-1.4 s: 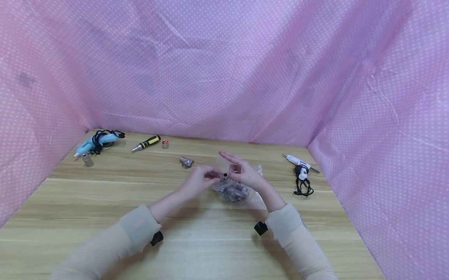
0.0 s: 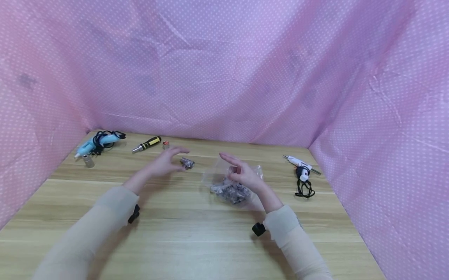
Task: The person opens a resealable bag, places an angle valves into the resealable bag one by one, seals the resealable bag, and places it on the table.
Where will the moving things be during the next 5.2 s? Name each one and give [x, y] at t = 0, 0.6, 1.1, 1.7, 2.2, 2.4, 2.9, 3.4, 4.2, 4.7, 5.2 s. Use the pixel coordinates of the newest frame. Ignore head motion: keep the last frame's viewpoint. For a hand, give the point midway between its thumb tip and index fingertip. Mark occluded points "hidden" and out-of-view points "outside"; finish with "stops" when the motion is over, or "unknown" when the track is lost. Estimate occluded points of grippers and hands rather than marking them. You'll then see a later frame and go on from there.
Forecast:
clear resealable plastic bag: [233, 186] [233, 186] [233, 186] [233, 186] [233, 185] [233, 185] [234, 187] [233, 186] [232, 184] [237, 180] [229, 176]
chrome angle valve: [187, 163] [188, 163] [185, 164] [180, 158] [194, 164] [203, 171] [216, 180] hidden hidden hidden hidden
left hand: [184, 161] [183, 164] [181, 164] [175, 159] [189, 165] [200, 173] [215, 180] [208, 162] [218, 159] [219, 158] [214, 155]
right hand: [222, 167] [223, 167] [223, 166] [223, 166] [222, 166] [223, 166] [222, 166] [222, 166] [226, 175] [213, 196] [224, 197]

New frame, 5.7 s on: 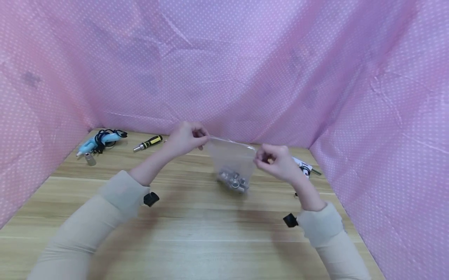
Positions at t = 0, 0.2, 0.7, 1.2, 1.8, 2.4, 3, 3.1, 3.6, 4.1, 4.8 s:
clear resealable plastic bag: [232, 166] [224, 167] [218, 173] [232, 177] [230, 171] [225, 166] [224, 170] [224, 170] [224, 169] [224, 169] [213, 167]
left hand: [207, 139] [200, 136] [196, 142] [219, 173] [205, 145] [202, 138] [202, 141] [202, 141] [201, 142] [201, 143] [185, 141]
right hand: [255, 164] [258, 153] [250, 142] [259, 143] [262, 143] [251, 138] [207, 139] [207, 141] [206, 143] [216, 145] [231, 145]

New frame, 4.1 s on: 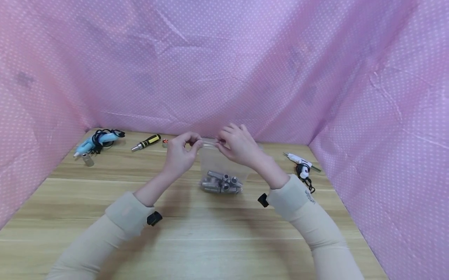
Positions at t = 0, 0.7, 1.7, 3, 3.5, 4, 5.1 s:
clear resealable plastic bag: [223, 168] [212, 166] [212, 165] [217, 163] [220, 171] stops
left hand: [199, 142] [183, 141] [183, 139] [199, 178] [196, 177] [211, 190] [200, 173]
right hand: [214, 144] [230, 144] [247, 145] [250, 136] [250, 138] [248, 145] [240, 144]

